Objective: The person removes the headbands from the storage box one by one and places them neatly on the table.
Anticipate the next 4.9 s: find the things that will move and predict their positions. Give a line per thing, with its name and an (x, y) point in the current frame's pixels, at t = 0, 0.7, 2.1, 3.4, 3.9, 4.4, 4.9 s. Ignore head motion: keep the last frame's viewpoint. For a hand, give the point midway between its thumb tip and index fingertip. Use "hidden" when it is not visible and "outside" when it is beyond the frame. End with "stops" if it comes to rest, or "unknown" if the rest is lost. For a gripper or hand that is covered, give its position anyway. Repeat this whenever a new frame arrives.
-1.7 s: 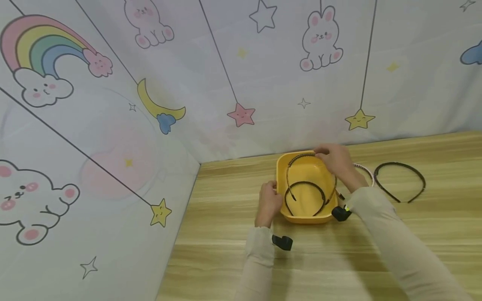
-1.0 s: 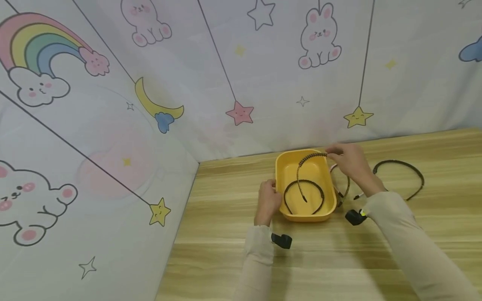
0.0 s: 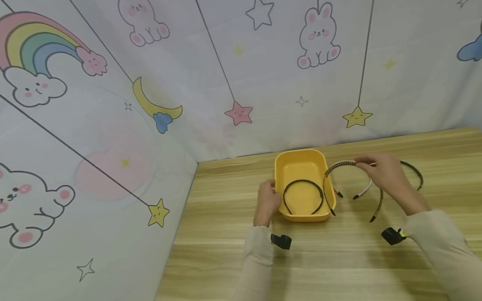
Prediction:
brown patterned headband: (353, 189) (364, 201) (365, 228) stops
right hand: (349, 162) (358, 172) (354, 200) (346, 184) (328, 172) (305, 169) (297, 173)

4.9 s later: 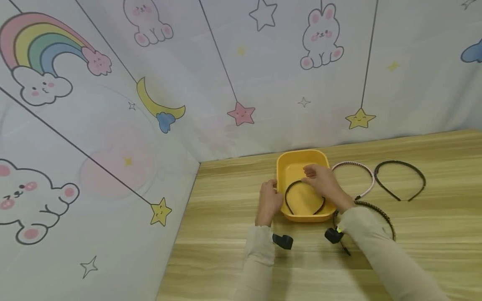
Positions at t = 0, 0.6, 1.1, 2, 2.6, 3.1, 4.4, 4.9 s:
thin black toothed headband: (305, 198) (305, 198) (306, 196) (302, 198) (301, 191) (307, 186) (332, 184) (343, 187)
right hand: (299, 173) (297, 174) (299, 175) (300, 176) (299, 168) (305, 163) (330, 160) (341, 163)

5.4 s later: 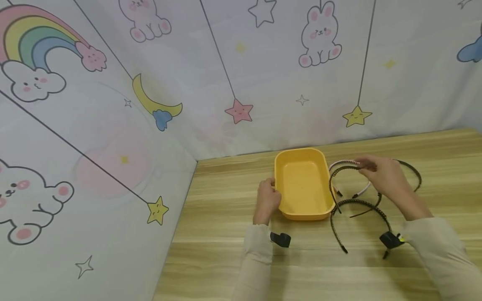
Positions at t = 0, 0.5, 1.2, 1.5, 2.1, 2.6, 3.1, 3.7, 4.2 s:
thin black toothed headband: (355, 191) (369, 193) (390, 203) (397, 206) (409, 212) (413, 218) (417, 222) (421, 226) (422, 229)
right hand: (351, 164) (365, 167) (384, 176) (390, 178) (400, 183) (403, 188) (406, 192) (408, 196) (407, 200)

